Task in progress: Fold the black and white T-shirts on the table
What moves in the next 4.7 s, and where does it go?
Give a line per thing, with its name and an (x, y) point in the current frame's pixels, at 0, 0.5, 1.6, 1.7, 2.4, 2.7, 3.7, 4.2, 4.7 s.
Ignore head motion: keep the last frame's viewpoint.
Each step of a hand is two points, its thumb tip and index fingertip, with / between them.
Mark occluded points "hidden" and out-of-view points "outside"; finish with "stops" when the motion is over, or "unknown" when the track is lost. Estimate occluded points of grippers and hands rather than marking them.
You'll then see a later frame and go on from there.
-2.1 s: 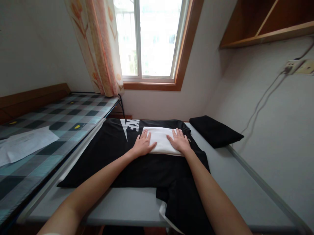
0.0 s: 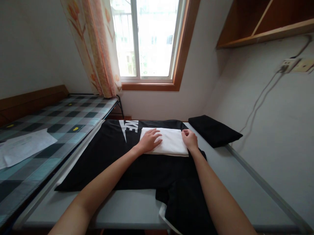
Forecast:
folded white T-shirt: (165, 142) (164, 140) (164, 139) (166, 140) (211, 101) (217, 112) (215, 127) stops
left hand: (161, 141)/(162, 137) (171, 156)/(172, 149) (170, 150)/(168, 151) (168, 146)/(166, 148) (161, 142)/(160, 145) (161, 143)/(160, 144) (160, 143)/(160, 144) (160, 143)/(160, 144) (160, 143)/(160, 141)
right hand: (183, 132)/(182, 132) (181, 135)/(182, 138) (174, 139)/(174, 137) (177, 139)/(176, 136) (229, 92)/(230, 88) (226, 121)/(232, 116) (221, 135)/(235, 135) (218, 131)/(241, 126) unknown

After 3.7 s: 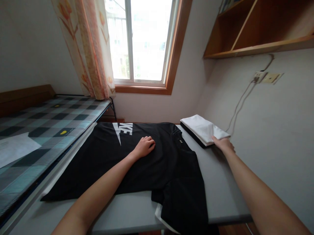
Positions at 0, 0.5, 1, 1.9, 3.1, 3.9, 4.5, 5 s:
black Nike T-shirt: (143, 163) (143, 163) (143, 163) (140, 159) (143, 143) (141, 137) stops
unfolded white T-shirt: (158, 211) (158, 211) (158, 211) (159, 207) (153, 177) (149, 162) stops
left hand: (155, 145)/(155, 146) (154, 145)/(155, 146) (154, 145)/(155, 143) (110, 149)/(105, 141) (128, 142)/(120, 136) (122, 135)/(122, 132) (126, 142)/(125, 135) (126, 141)/(125, 134)
right hand: (210, 136)/(221, 136) (206, 133)/(225, 128) unknown

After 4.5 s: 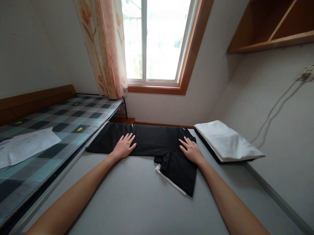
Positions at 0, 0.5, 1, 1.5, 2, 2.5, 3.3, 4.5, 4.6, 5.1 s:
left hand: (136, 144)/(135, 136) (136, 144)/(135, 136) (136, 144)/(135, 136) (135, 144)/(134, 136) (134, 146)/(134, 138) (155, 151)/(157, 149) (166, 172)/(168, 169) (166, 155)/(166, 154) (164, 156)/(166, 155) (159, 155)/(159, 150)

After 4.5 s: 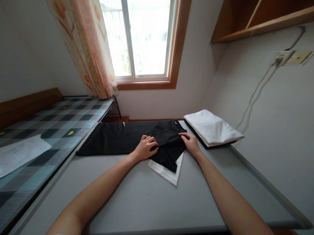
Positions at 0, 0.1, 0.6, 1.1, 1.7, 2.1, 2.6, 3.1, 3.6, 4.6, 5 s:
left hand: (157, 147)/(158, 147) (156, 148)/(158, 147) (151, 148)/(151, 143) (151, 151)/(155, 149) (152, 151)/(155, 150) (149, 140)/(149, 136) (150, 142)/(151, 139) (155, 147)/(159, 144) (156, 150)/(159, 145) (156, 149)/(157, 140) (155, 149)/(156, 139)
right hand: (182, 136)/(178, 135) (182, 136)/(178, 135) (182, 137)/(177, 135) (182, 137)/(177, 134) (182, 136)/(177, 134) (181, 136)/(177, 135) (184, 138)/(180, 134) (184, 139)/(181, 138) (186, 139)/(183, 139) (163, 147)/(162, 138) (160, 153)/(158, 141)

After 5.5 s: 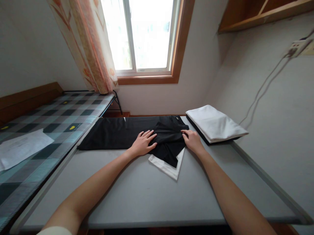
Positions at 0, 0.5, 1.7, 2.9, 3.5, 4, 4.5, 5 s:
black Nike T-shirt: (148, 133) (148, 133) (148, 133) (145, 133) (145, 134) (144, 134) (145, 135) (145, 143)
unfolded white T-shirt: (164, 167) (164, 167) (164, 167) (164, 167) (164, 167) (164, 167) (164, 167) (170, 193)
right hand: (183, 134)/(180, 132) (186, 135)/(183, 134) (164, 146)/(163, 136) (173, 143)/(168, 136) (186, 140)/(182, 137) (189, 141)/(184, 130) (192, 143)/(185, 135) (194, 157)/(190, 147)

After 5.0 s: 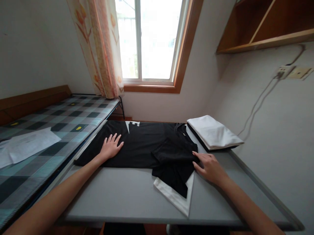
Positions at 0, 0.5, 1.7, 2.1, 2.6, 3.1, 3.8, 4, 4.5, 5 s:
unfolded white T-shirt: (171, 195) (172, 202) (172, 202) (172, 202) (172, 202) (172, 202) (172, 202) (172, 202) (172, 202) (173, 212)
right hand: (194, 162)/(191, 153) (200, 165)/(188, 160) (196, 148)/(193, 148) (196, 149)/(193, 149) (192, 138)/(190, 139) (186, 137)/(187, 136) (166, 141)/(168, 136) (166, 142)/(168, 136) (174, 141)/(176, 134) (176, 146)/(177, 139)

